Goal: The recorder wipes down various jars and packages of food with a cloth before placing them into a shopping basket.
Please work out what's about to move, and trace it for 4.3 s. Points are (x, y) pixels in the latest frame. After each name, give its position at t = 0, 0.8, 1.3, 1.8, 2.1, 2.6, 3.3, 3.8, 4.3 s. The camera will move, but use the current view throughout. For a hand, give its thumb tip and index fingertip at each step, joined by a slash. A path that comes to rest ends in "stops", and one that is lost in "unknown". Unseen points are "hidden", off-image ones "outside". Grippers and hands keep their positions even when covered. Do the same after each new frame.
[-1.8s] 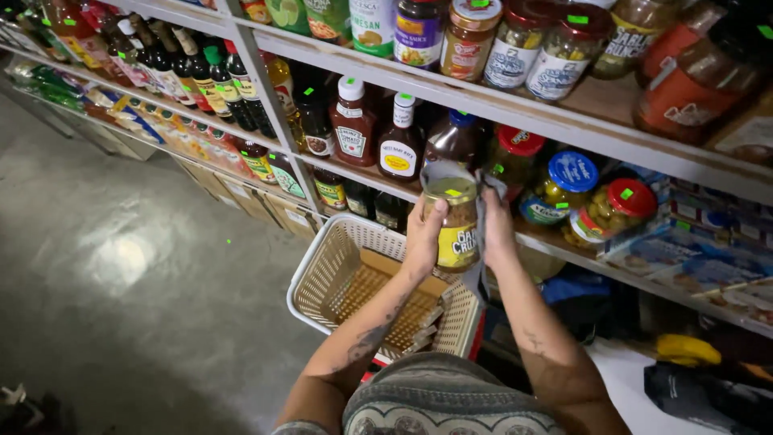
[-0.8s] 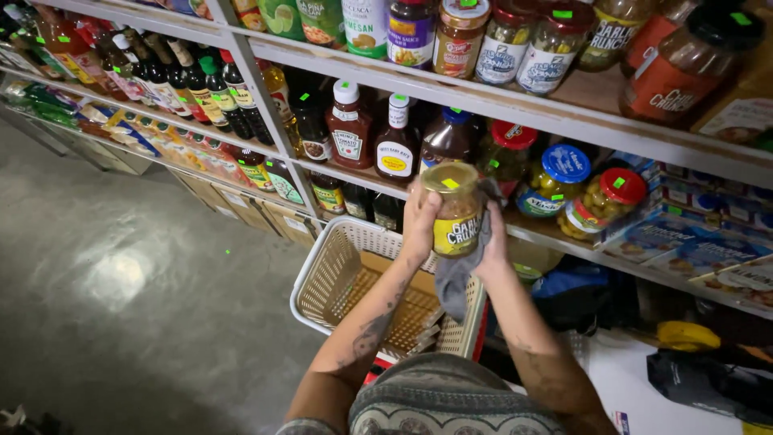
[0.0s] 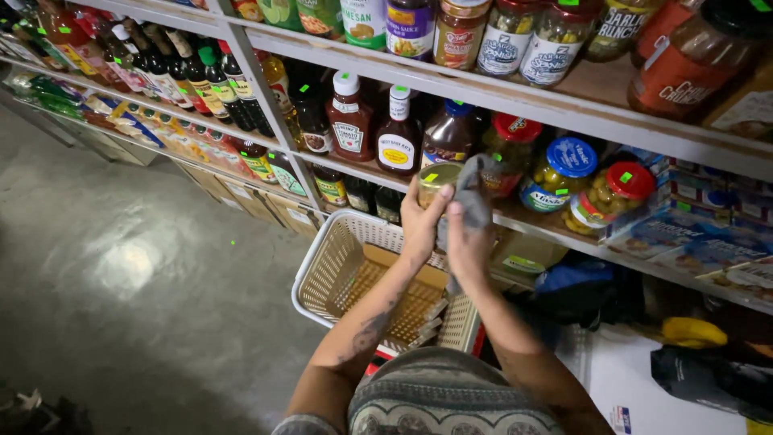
Garlic Crunch jar with gold lid and yellow label: (440, 199) (431, 178) (446, 194) (451, 204) (447, 211) (431, 199) (449, 192) (458, 197) (477, 206)
grey cleaning cloth: (471, 199) (461, 190) (463, 250) (543, 181) (452, 190) (440, 185) (495, 215) (525, 168) (511, 204)
left hand: (456, 190)/(441, 171) (436, 173)/(428, 159) (427, 180)/(430, 155) (439, 183)/(436, 173) (440, 187)/(436, 177) (446, 192)/(435, 172) (429, 163)/(442, 158) (410, 172)/(451, 164) (467, 198)/(467, 165)
right hand: (459, 186)/(468, 184) (443, 209)/(460, 189) (488, 198)/(470, 182) (554, 184)/(560, 151) (462, 211)/(476, 180) (423, 202)/(461, 157) (477, 216)/(494, 191) (530, 175)/(533, 171) (508, 175)/(502, 176)

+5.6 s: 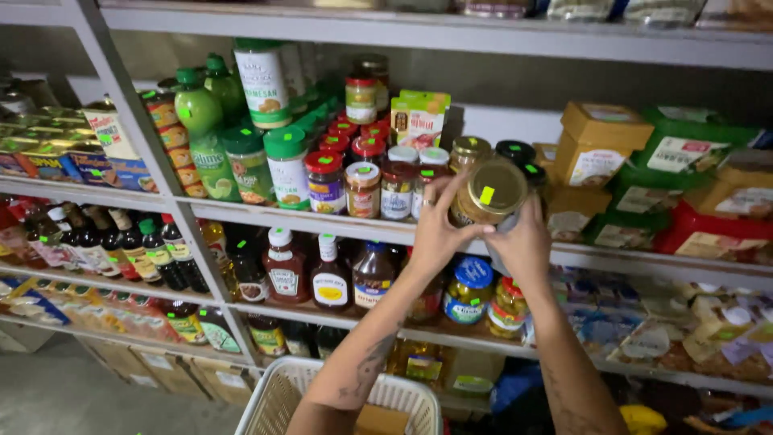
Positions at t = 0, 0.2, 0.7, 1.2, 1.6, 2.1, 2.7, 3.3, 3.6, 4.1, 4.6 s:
Garlic Crunch jar with gold lid and yellow label: (486, 197) (479, 189) (474, 193) (471, 191) (469, 193) (471, 184) (471, 181) (473, 180) (473, 178) (474, 177) hidden
grey cleaning cloth: (502, 236) (500, 222) (496, 223) (488, 228) (481, 234) (485, 234) (479, 234) (477, 228) (476, 226) (478, 226) (455, 317)
left hand: (496, 232)/(468, 172) (492, 223)/(459, 176) (480, 224)/(450, 188) (467, 224)/(450, 197) (464, 225)/(457, 222) (469, 226)/(463, 213) (467, 227)/(463, 202) (469, 233)/(468, 201) (470, 234)/(470, 202) (472, 238)/(466, 205) (431, 337)/(429, 308)
right hand: (479, 229)/(514, 194) (482, 223)/(508, 188) (470, 230)/(503, 196) (475, 230)/(499, 200) (475, 236)/(488, 222) (478, 237)/(484, 212) (477, 237)/(475, 212) (484, 234)/(480, 204) (484, 233)/(479, 204) (485, 237)/(478, 205) (443, 310)/(450, 292)

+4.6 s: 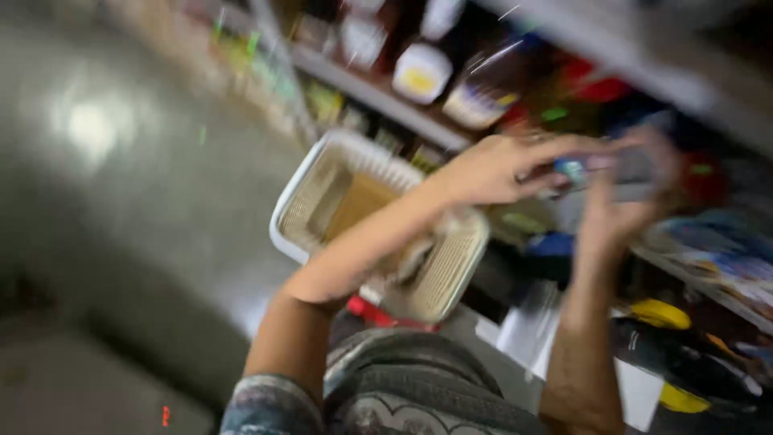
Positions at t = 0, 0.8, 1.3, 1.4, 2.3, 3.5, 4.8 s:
Garlic Crunch jar with gold lid and yellow label: hidden (382, 226) (403, 229) (407, 222) (534, 46) (512, 167) (494, 133)
grey cleaning cloth: (610, 179) (468, 209) (419, 219) (421, 208) (556, 95) (572, 156) (523, 161)
left hand: (555, 188)/(584, 154) (390, 213)/(387, 205) (400, 245)/(399, 201) (406, 243)/(403, 190) (531, 68)/(500, 46) (553, 155)/(530, 106) (523, 126)/(510, 108)
right hand: (595, 162)/(628, 142) (396, 238)/(403, 222) (401, 245)/(405, 210) (403, 218)/(408, 195) (449, 123)/(513, 48) (540, 130)/(572, 100) (511, 150)/(553, 127)

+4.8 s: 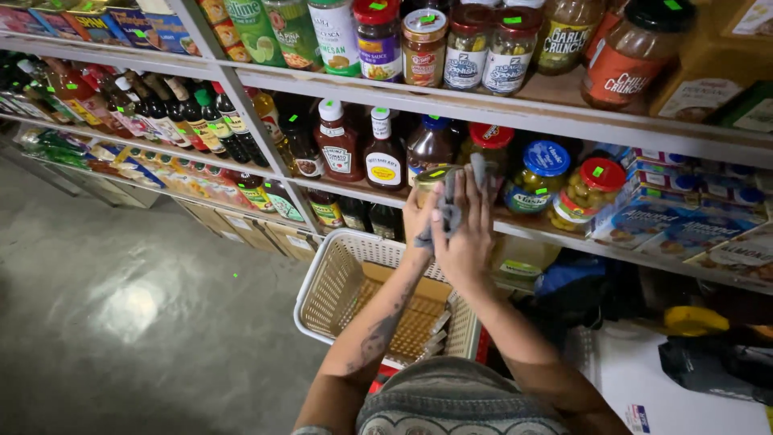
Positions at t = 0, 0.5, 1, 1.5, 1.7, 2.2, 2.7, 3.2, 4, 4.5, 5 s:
Garlic Crunch jar with gold lid and yellow label: (432, 196) (451, 183) (445, 207) (457, 184) (446, 190) (444, 195) (458, 208) (458, 217) (437, 191) (542, 143) (613, 5)
grey cleaning cloth: (452, 205) (489, 206) (476, 193) (493, 213) (472, 197) (482, 219) (499, 204) (526, 181) (485, 218) (538, 219) (591, 112)
left hand: (445, 185)/(439, 178) (471, 187)/(436, 157) (445, 188)/(436, 176) (463, 183)/(439, 163) (463, 180)/(447, 161) (408, 170)/(451, 179) (461, 203)/(443, 170) (469, 220)/(448, 179) (409, 185)/(411, 166) (550, 179)/(534, 93) (605, 55)/outside
right hand: (439, 200)/(463, 180) (482, 210)/(474, 207) (466, 189)/(464, 198) (488, 195)/(484, 191) (436, 207)/(467, 161) (448, 216)/(473, 197) (493, 174)/(492, 168) (509, 177)/(516, 177) (473, 189)/(486, 179) (498, 202)/(559, 130) (580, 68)/outside

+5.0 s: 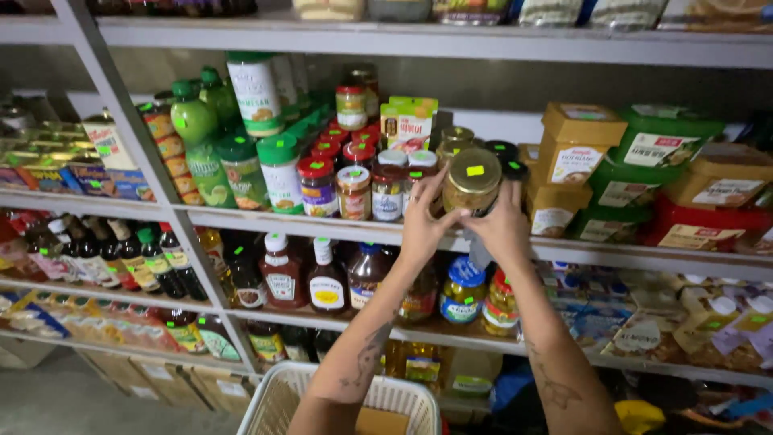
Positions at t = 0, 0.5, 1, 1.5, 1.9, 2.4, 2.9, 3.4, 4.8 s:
Garlic Crunch jar with gold lid and yellow label: (470, 185) (464, 198) (463, 198) (459, 195) stops
grey cleaning cloth: (478, 249) (475, 253) (476, 258) (473, 254) (474, 262) (474, 263) (503, 236) (505, 251) hidden
Chili Crunch jar with black lid and orange label: (512, 179) (512, 179) (512, 179) (512, 179) (512, 179) (512, 179) (500, 195) (504, 202) hidden
left hand: (470, 214)/(448, 167) (463, 224)/(442, 184) (458, 222)/(440, 189) (457, 227)/(439, 218) (452, 228)/(439, 224) (452, 227)/(439, 224) (483, 220)/(477, 187) (494, 229)/(482, 183) outside
right hand: (463, 219)/(500, 178) (457, 224)/(489, 205) (455, 227)/(489, 211) (456, 228)/(480, 222) (466, 225)/(483, 226) (464, 224)/(480, 225) (489, 194)/(513, 163) (491, 206)/(524, 161) outside

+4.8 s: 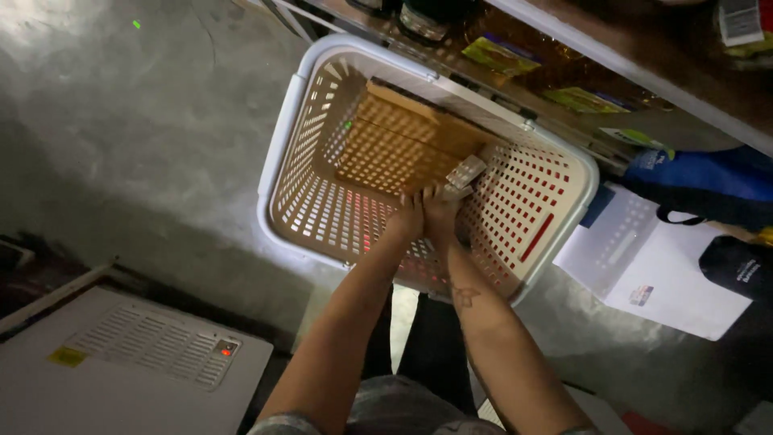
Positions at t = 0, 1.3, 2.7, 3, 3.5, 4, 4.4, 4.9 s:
grey cleaning cloth: hidden (443, 220) outside outside outside hidden hidden hidden
bunch of white and orange Knox gelatine boxes: (464, 175) (448, 163) hidden hidden hidden hidden hidden hidden
left hand: (414, 217)/(416, 194) (455, 178)/(433, 168) unknown
right hand: (417, 189)/(425, 190) (461, 191)/(477, 178) unknown

